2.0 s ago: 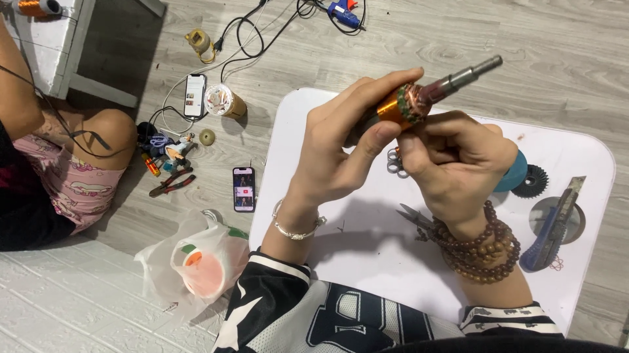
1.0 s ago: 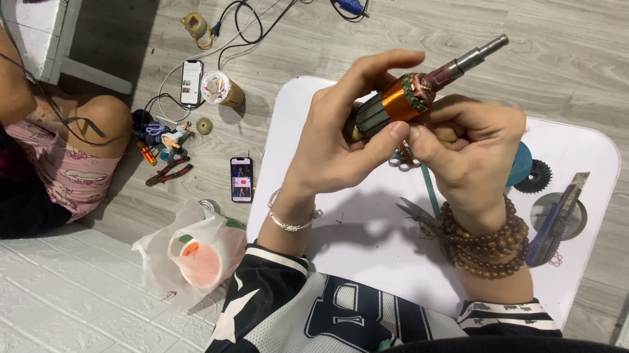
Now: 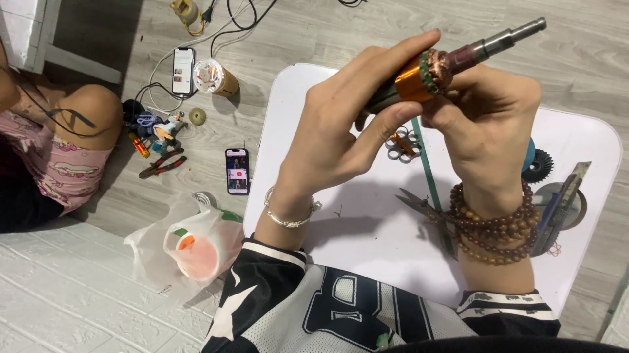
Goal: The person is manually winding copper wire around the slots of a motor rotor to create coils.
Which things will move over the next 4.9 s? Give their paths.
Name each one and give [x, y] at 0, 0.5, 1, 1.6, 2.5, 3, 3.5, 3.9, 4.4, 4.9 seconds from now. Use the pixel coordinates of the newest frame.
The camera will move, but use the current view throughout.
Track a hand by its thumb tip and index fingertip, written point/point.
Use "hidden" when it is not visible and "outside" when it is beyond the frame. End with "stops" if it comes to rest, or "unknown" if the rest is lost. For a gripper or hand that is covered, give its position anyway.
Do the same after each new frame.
motor rotor with copper windings and steel shaft: [425, 76] [417, 84] [416, 79] [420, 83] [420, 88] [425, 84] [413, 90] [416, 90] [426, 84] [428, 81]
left hand: [419, 105]/[427, 39] [401, 122]/[423, 50] [404, 112]/[422, 42] [405, 113]/[430, 51] [405, 124]/[427, 53] [419, 118]/[429, 48] [404, 122]/[415, 61] [411, 119]/[421, 64] [415, 117]/[434, 50] [403, 104]/[426, 42]
right hand: [418, 98]/[424, 89] [420, 109]/[418, 104] [425, 106]/[420, 100] [428, 111]/[422, 99] [441, 132]/[430, 103] [432, 113]/[427, 96] [425, 112]/[422, 118] [427, 109]/[423, 117] [436, 111]/[432, 97] [430, 108]/[431, 113]

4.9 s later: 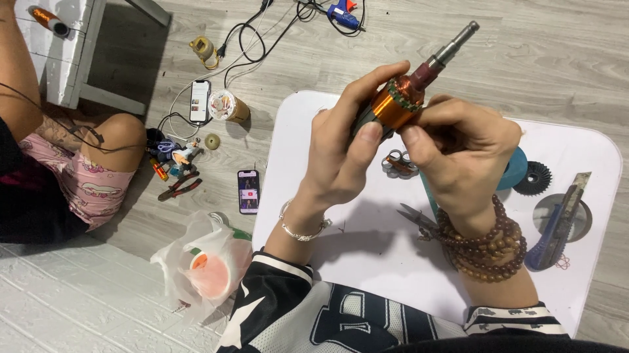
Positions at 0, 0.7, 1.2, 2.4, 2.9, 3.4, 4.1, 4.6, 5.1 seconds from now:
motor rotor with copper windings and steel shaft: [398, 103] [390, 107] [381, 109] [384, 111] [384, 113] [390, 104] [385, 109] stops
left hand: [375, 123]/[396, 70] [370, 127]/[395, 87] [357, 130]/[393, 85] [366, 137]/[393, 87] [375, 139]/[391, 92] [382, 132]/[397, 72] [372, 135]/[394, 82] stops
right hand: [406, 126]/[409, 130] [399, 129]/[407, 112] [395, 127]/[397, 116] [397, 131]/[398, 129] [399, 134]/[399, 130] [408, 125]/[405, 117] [398, 130]/[401, 131] stops

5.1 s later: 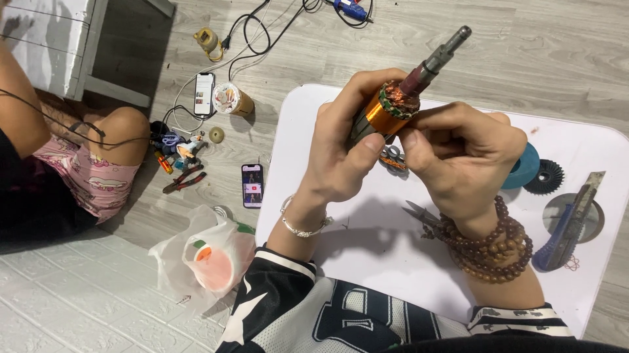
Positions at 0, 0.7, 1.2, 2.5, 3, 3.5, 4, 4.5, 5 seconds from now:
motor rotor with copper windings and steel shaft: [393, 107] [390, 113] [394, 109] [411, 100] [400, 109] stops
left hand: [379, 137]/[402, 80] [385, 138]/[399, 88] [377, 135]/[402, 78] [387, 120]/[412, 66] [381, 132]/[404, 78] [391, 132]/[405, 77] [392, 136]/[402, 79] [386, 140]/[402, 81] [394, 141]/[406, 79]
right hand: [407, 127]/[410, 128] [407, 132]/[410, 133] [408, 128]/[411, 129] [420, 118]/[419, 122] [410, 130]/[415, 136] [410, 125]/[415, 132] [412, 130]/[419, 134] [410, 133]/[415, 132] [413, 127]/[419, 136]

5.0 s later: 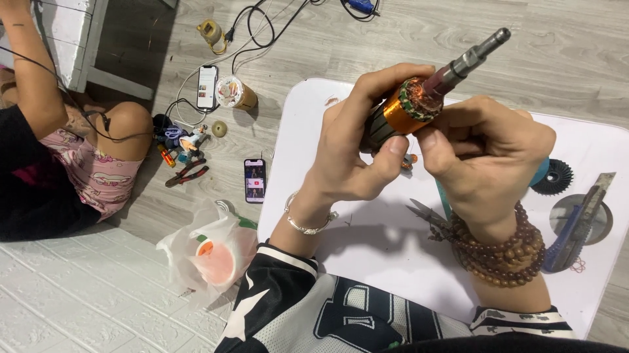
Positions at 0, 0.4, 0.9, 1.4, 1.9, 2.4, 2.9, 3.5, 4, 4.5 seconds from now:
motor rotor with copper windings and steel shaft: [414, 105] [403, 111] [405, 107] [408, 100] [406, 100] [403, 103] [400, 106] [394, 114] [404, 100] [410, 97]
left hand: [405, 137]/[420, 73] [397, 138]/[409, 81] [394, 136]/[413, 77] [388, 123]/[410, 65] [392, 126]/[414, 67] [388, 133]/[412, 69] [392, 133]/[409, 76] [382, 139]/[413, 86] [393, 121]/[420, 67] [389, 120]/[417, 64]
right hand: [424, 123]/[430, 132] [414, 133]/[420, 126] [419, 127]/[424, 126] [419, 121]/[426, 124] [421, 120]/[425, 122] [416, 123]/[420, 128] [414, 128]/[418, 129] [405, 133]/[409, 135] [416, 119]/[418, 115] [416, 120]/[424, 128]

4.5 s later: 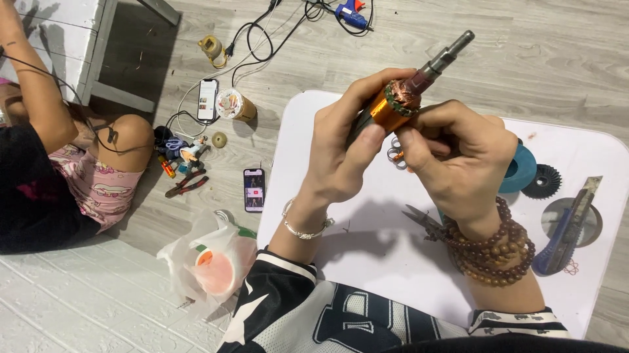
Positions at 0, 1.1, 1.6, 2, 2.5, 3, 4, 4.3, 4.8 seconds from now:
motor rotor with copper windings and steel shaft: [396, 105] [412, 95] [402, 103] [399, 105] [398, 107] [396, 113] [389, 114] [382, 111] [314, 109]
left hand: [377, 126]/[403, 75] [394, 121]/[404, 71] [389, 127]/[403, 82] [382, 127]/[403, 81] [381, 137]/[404, 82] [384, 137]/[401, 91] [395, 140]/[397, 94] [399, 136]/[394, 96] [328, 130]/[335, 92]
right hand: [404, 126]/[413, 134] [422, 118]/[428, 125] [418, 128]/[424, 132] [418, 129]/[424, 129] [415, 131]/[422, 131] [409, 134]/[415, 135] [403, 134]/[408, 133] [413, 120]/[407, 124] [384, 153]/[387, 125]

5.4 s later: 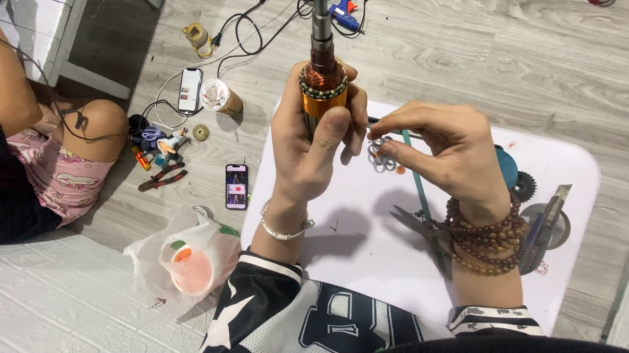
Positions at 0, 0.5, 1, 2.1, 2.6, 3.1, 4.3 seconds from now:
motor rotor with copper windings and steel shaft: [323, 89] [316, 83] [331, 88] [340, 176] [335, 182] [336, 191] [345, 199]
left hand: [338, 113]/[348, 81] [328, 105]/[342, 77] [339, 109]/[357, 78] [330, 178]/[350, 158] [322, 195]/[343, 164] [323, 204]/[347, 175] [341, 217]/[351, 173]
right hand: [377, 147]/[375, 130] [377, 147]/[370, 142] [382, 147]/[372, 148] [373, 190]/[366, 199] [374, 201]/[370, 204] [386, 208]/[384, 209] [389, 207]/[386, 208]

